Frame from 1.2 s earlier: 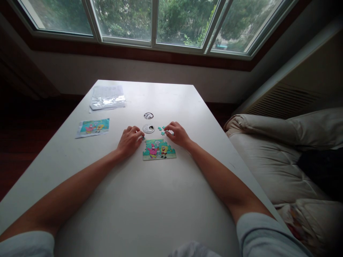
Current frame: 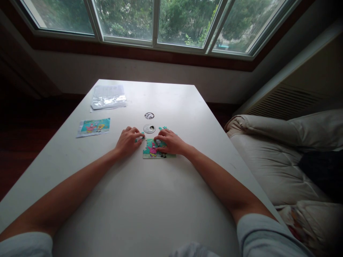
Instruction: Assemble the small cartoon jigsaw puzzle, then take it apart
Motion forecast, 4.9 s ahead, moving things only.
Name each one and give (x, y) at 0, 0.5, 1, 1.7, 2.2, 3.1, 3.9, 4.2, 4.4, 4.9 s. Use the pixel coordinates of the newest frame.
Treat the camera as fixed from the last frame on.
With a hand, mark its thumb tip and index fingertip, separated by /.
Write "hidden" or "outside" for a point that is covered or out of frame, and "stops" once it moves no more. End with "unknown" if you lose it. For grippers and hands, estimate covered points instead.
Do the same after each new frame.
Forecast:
left hand: (142, 139)/(145, 137) (143, 138)/(145, 138) (144, 137)/(145, 138) (145, 138)/(144, 138) (144, 139)/(146, 139) (150, 150)/(154, 145) (152, 148)/(154, 143) (152, 148)/(154, 142) (151, 147)/(153, 142) (153, 155)/(158, 148)
right hand: (157, 150)/(154, 141) (156, 149)/(154, 141) (155, 150)/(153, 141) (154, 150)/(153, 141) (156, 149)/(154, 140) (173, 130)/(170, 129) (172, 131)/(170, 130) (171, 132)/(169, 130) (171, 132)/(167, 131) (171, 132)/(168, 128)

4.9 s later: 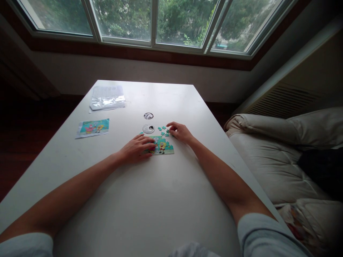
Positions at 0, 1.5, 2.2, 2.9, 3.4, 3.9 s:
small teal jigsaw piece: (167, 135) (160, 137) (163, 133) (173, 136) hidden hidden
left hand: (152, 155)/(157, 148) (152, 156)/(158, 150) (151, 156)/(158, 149) (140, 143)/(148, 137) (134, 138)/(138, 133) (135, 132)/(138, 131)
right hand: (170, 132)/(167, 128) (160, 138)/(159, 138) (163, 133)/(161, 134) (176, 137)/(176, 135) (170, 132)/(170, 132) (170, 131)/(169, 130)

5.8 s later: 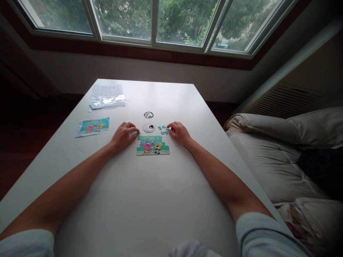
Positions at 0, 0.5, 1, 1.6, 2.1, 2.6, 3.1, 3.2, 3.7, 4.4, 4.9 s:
small teal jigsaw piece: (136, 133) (135, 134) (133, 133) (134, 136) (137, 138) (138, 139) (139, 141) (139, 141) (138, 141) (139, 142) hidden
left hand: (137, 134)/(140, 133) (134, 132)/(138, 133) (133, 134)/(134, 133) (133, 136)/(133, 134) (136, 136)/(137, 135) (137, 134)/(139, 135) (139, 139)/(139, 138) (139, 140)/(138, 139) (136, 139)/(137, 139) (138, 144)/(140, 146) (137, 144)/(141, 143)
right hand: (170, 131)/(167, 129) (169, 130)/(167, 129) (169, 130)/(167, 129) (169, 130)/(167, 129) (169, 130)/(168, 129) (169, 131)/(167, 130) (167, 132)/(164, 131) (166, 133)/(163, 132) (163, 135)/(161, 134) (165, 132)/(163, 132) (171, 128)/(169, 128)

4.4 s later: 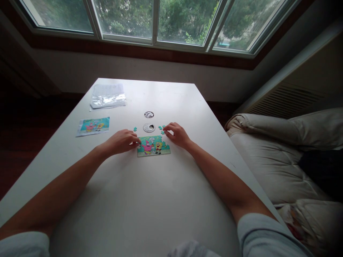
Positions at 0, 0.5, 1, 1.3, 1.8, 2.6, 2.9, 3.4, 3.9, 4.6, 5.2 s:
small teal jigsaw piece: (135, 129) (135, 129) (135, 129) (135, 129) (135, 129) (139, 137) (142, 138) (142, 138) (143, 138) (143, 138) hidden
left hand: (138, 144)/(141, 146) (137, 143)/(141, 143) (139, 144)/(143, 143) (138, 136)/(141, 135) (135, 130)/(137, 128) (140, 137)/(140, 137) (142, 141)/(142, 140) (141, 141)/(142, 141) (142, 142)/(142, 142) (141, 147)/(143, 148) (142, 147)/(143, 150)
right hand: (166, 132)/(163, 132) (172, 128)/(170, 128) (163, 134)/(161, 134) (159, 142)/(157, 138) stops

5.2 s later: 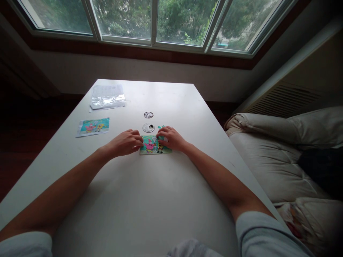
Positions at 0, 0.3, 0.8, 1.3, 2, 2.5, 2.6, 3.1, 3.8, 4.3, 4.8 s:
partly assembled cartoon jigsaw puzzle: (155, 145) (155, 145) (152, 145) (153, 144) (148, 144) stops
small teal jigsaw piece: (160, 127) (160, 127) (160, 127) (160, 127) (160, 127) (160, 127) (160, 127) (160, 127) (160, 127) (168, 130) hidden
left hand: (141, 147)/(143, 150) (142, 146)/(143, 149) (141, 147)/(140, 150) (149, 153)/(156, 147) stops
right hand: (159, 141)/(156, 138) (167, 129)/(165, 129) (168, 132)/(166, 130) (167, 132)/(165, 131) (169, 131)/(166, 129) (169, 131)/(166, 128) (169, 131)/(164, 129) (167, 133)/(168, 132) (170, 129)/(166, 127) (169, 131)/(167, 130) (168, 131)/(165, 130)

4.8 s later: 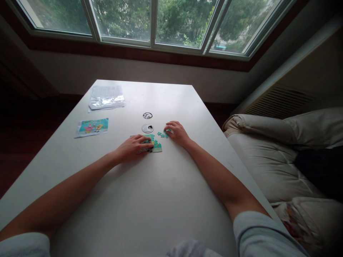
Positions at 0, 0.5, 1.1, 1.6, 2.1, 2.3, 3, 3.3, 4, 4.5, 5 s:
small teal jigsaw piece: (159, 133) (159, 133) (160, 136) (159, 138) (157, 141) (157, 141) (156, 142) hidden hidden hidden hidden
left hand: (147, 152)/(154, 147) (147, 152)/(154, 147) (147, 151)/(154, 146) (146, 151)/(154, 146) (146, 151)/(153, 147) (146, 152)/(154, 147) (149, 152)/(157, 148) (153, 158)/(160, 151) stops
right hand: (167, 131)/(164, 131) (164, 133)/(162, 131) (161, 136)/(160, 135) (159, 137)/(162, 137) (159, 141)/(156, 141) (159, 140)/(157, 141) (158, 142)/(159, 141) (158, 141)/(159, 141) (158, 139)/(158, 140) (167, 138)/(165, 136) (168, 134)/(166, 133)

